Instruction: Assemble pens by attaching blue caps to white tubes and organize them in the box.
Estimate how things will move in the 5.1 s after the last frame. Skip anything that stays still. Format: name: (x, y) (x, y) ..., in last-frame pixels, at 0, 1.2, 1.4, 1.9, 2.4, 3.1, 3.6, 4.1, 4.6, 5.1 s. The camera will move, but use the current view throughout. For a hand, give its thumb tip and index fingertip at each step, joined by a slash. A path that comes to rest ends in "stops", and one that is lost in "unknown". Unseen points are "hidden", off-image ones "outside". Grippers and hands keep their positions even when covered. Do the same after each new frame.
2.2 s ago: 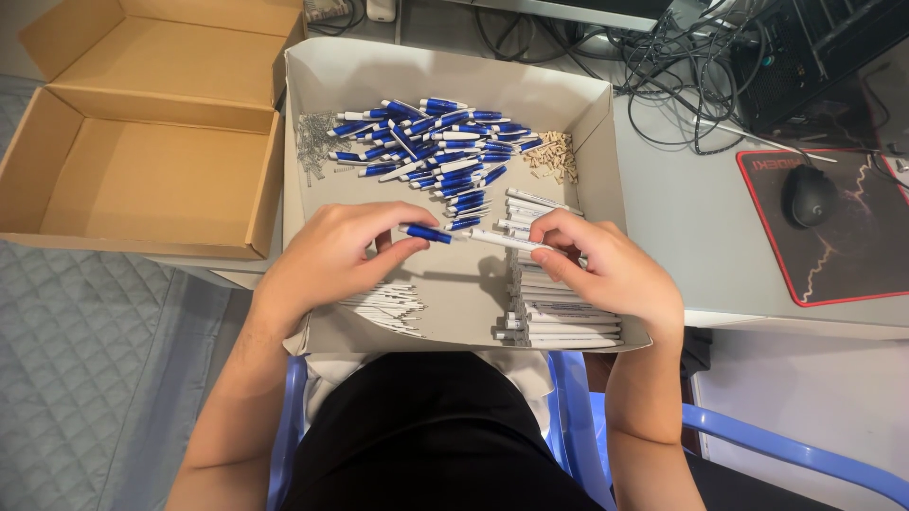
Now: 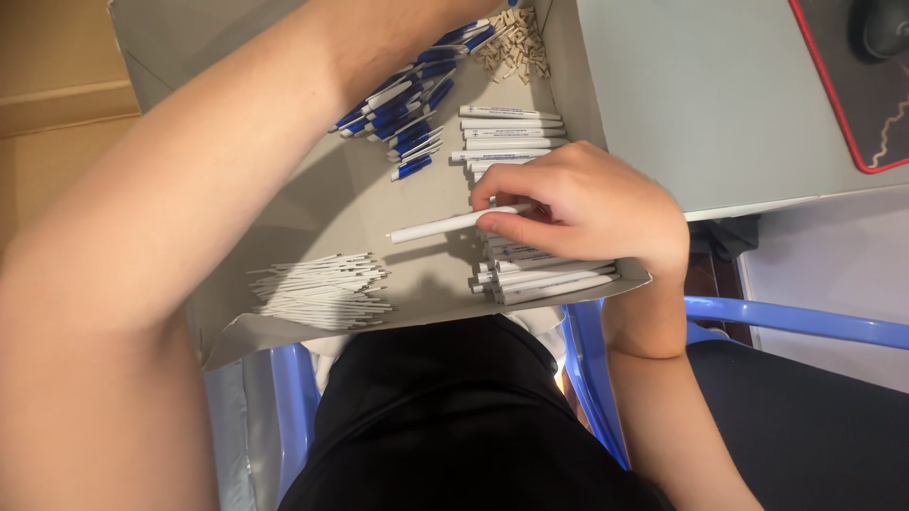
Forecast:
white pen barrel: (457, 223) (465, 206) (470, 191) (479, 180) (419, 196) (510, 181) (515, 178) (520, 177) (510, 178) (499, 179)
thin white ink refill: hidden hidden hidden hidden hidden (378, 198) (338, 242) hidden hidden hidden
right hand: (491, 214)/(490, 215) (493, 198)/(490, 194) (496, 188)/(493, 178) (506, 178)/(501, 165) (458, 202)/(424, 187) (486, 168)/(485, 175) (499, 165)/(496, 176) (497, 168)/(473, 162) (436, 202)/(432, 197) (490, 185)/(476, 169)

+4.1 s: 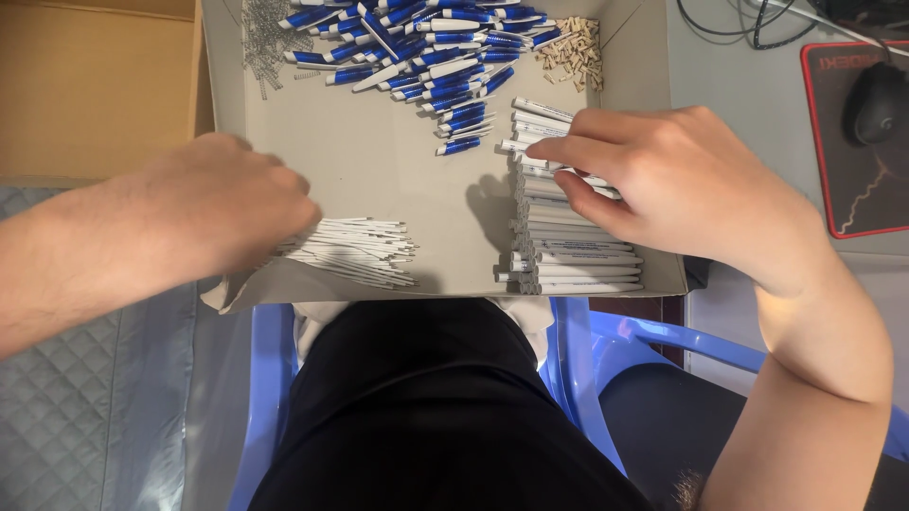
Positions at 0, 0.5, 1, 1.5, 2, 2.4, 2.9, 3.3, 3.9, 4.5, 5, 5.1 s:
white pen barrel: (589, 180) (582, 179) (575, 178) (574, 220) hidden hidden hidden hidden hidden hidden hidden hidden
left hand: (244, 230)/(256, 239) (481, 226)/(485, 219) (357, 113)/(328, 121) unknown
right hand: (569, 167)/(543, 157) (522, 188)/(516, 182) (564, 182)/(554, 163) (582, 232)/(558, 215) (569, 239)/(558, 224) (575, 179)/(574, 186) (562, 143)/(559, 156) (548, 151)/(543, 160) (494, 163)/(490, 165) (499, 170)/(493, 175) stops

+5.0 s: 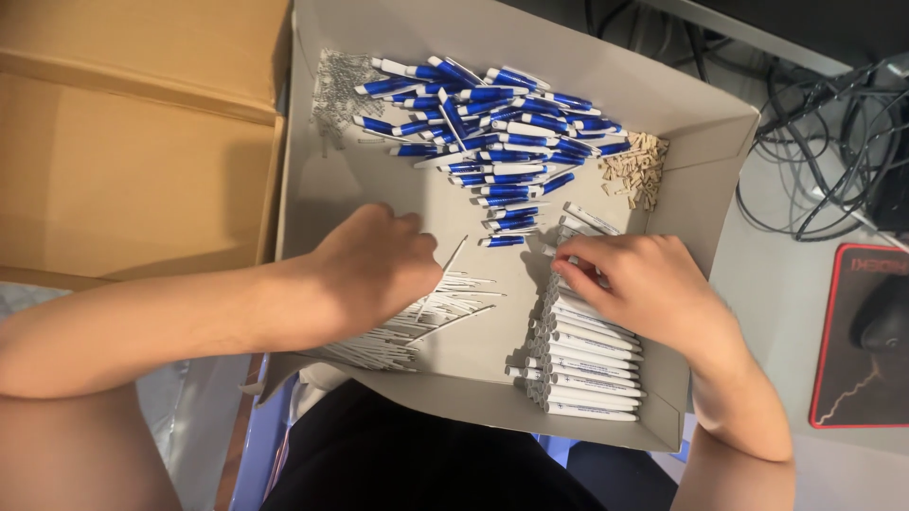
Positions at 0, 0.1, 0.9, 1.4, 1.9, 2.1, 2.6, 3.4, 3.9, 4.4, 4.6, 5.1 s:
thin white ink refill: hidden hidden (445, 299) (546, 284) (556, 293) (547, 292) (540, 296) (533, 292) (533, 290) hidden hidden hidden
small metal spring: hidden hidden hidden hidden hidden hidden hidden hidden hidden (590, 297) (583, 297) (569, 296)
left hand: (382, 274)/(392, 289) (375, 271)/(386, 285) (422, 329)/(389, 335) (507, 278)/(499, 292) (412, 251)/(405, 246) (397, 279)/(391, 270) (385, 270)/(392, 282) (316, 112)/(321, 143) (445, 181)/(412, 182) (578, 301)/(581, 304) stops
right hand: (567, 264)/(564, 264) (567, 262)/(566, 263) (570, 266)/(568, 267) (555, 288)/(544, 282) (553, 288)/(564, 303) (549, 286)/(555, 298) (546, 293)/(542, 297) (546, 298)/(533, 287) (549, 297)/(544, 291) (549, 295)/(560, 287) (549, 295)/(564, 288) (552, 298)/(548, 291)

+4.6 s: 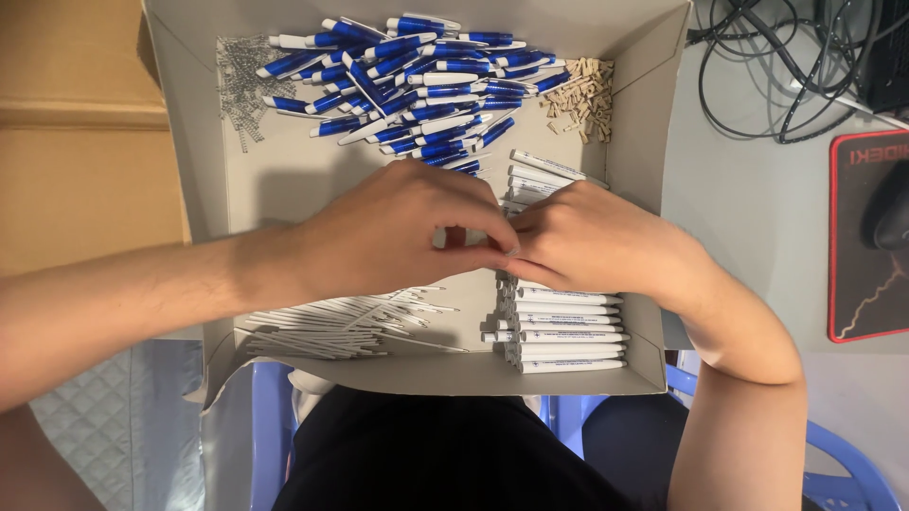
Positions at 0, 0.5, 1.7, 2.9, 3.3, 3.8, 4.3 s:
thin white ink refill: hidden hidden hidden (474, 186) (475, 194) (484, 210) hidden
small metal spring: (513, 257) (510, 259) hidden (498, 181) (489, 195) hidden hidden
white pen barrel: hidden hidden hidden (563, 186) (548, 202) (528, 216) (537, 252)
left hand: (505, 261)/(510, 263) (506, 263)/(513, 262) (488, 258)/(480, 259) (462, 186)/(443, 199) (471, 189)/(439, 193) (477, 240)/(528, 193) (505, 268)/(505, 255)
right hand: (495, 262)/(516, 252) (498, 264)/(501, 258) (557, 172)/(561, 163) (583, 187)/(572, 179) (564, 201)/(557, 193) (538, 221)/(531, 202) (523, 257)/(511, 232)

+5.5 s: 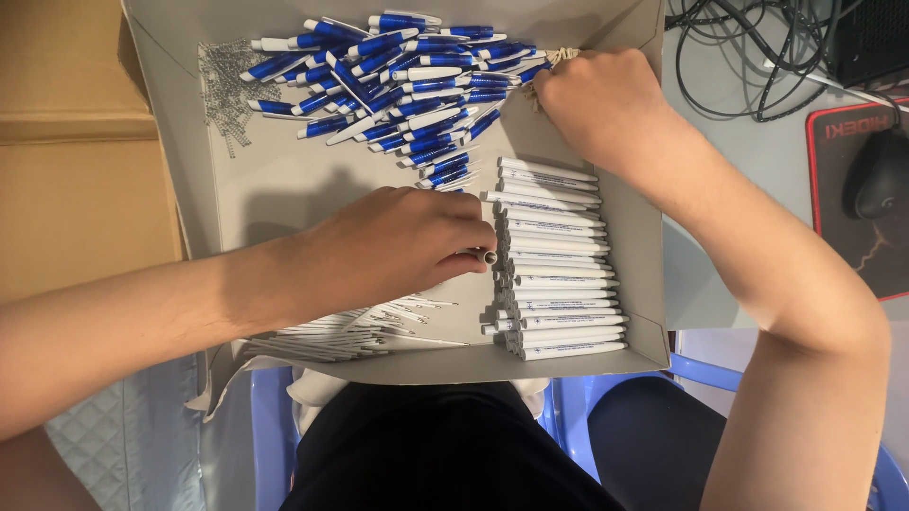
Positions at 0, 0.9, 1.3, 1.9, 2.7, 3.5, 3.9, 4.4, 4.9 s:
white pen barrel: (483, 255) (484, 244) (480, 248) (472, 252) (469, 247) (465, 244) (467, 247) (502, 211) (502, 221)
small beige plastic piece: hidden (507, 226) (490, 244) hidden hidden hidden hidden hidden hidden
blue pen cap with white clip: hidden hidden hidden hidden (453, 207) (449, 210) (433, 215) (425, 192) (425, 192)
blue pen cap with white clip: hidden hidden hidden hidden hidden hidden hidden (404, 164) (444, 218)
left hand: (480, 266)/(475, 261) (477, 253)/(457, 257) (479, 257)/(461, 259) (389, 201)/(410, 204) (385, 197)/(406, 202) (388, 221)/(445, 226) (368, 211)/(398, 204) (397, 162)/(388, 149) (447, 222)/(445, 191)
right hand: (585, 102)/(570, 101) (520, 226)/(514, 219) (503, 243)/(501, 237) (502, 258)/(496, 246) (490, 252)/(499, 244) (482, 252)/(471, 222) (485, 258)/(456, 237) (504, 225)/(459, 182) (509, 237)/(489, 181)

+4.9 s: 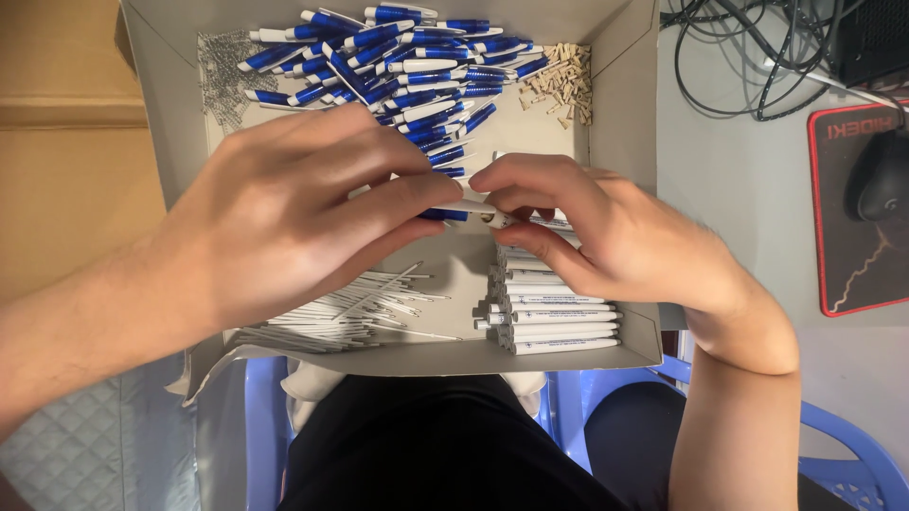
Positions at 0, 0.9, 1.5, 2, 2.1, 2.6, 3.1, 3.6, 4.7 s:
white pen barrel: (503, 219) (510, 218) (531, 225) (486, 177) (485, 171) (488, 192) (492, 194) (486, 208) (492, 220)
blue pen cap with white clip: (445, 213) (458, 221) (423, 189) (395, 163) (398, 161) (411, 192) hidden hidden hidden
left hand: (448, 218)/(446, 186) (457, 235)/(459, 212) (477, 233)/(492, 210) (409, 183)/(424, 166) (410, 183)/(423, 171) (433, 208)/(434, 196) (425, 204)/(416, 212) (431, 226)/(426, 216) (422, 214)/(425, 213)
right hand: (510, 235)/(490, 179) (497, 230)/(487, 203) (500, 236)/(518, 177) (539, 191)/(530, 165) (544, 179)/(531, 163) (551, 188)/(534, 195) (551, 197)/(537, 190) (547, 203)/(529, 211) (538, 225)/(529, 216)

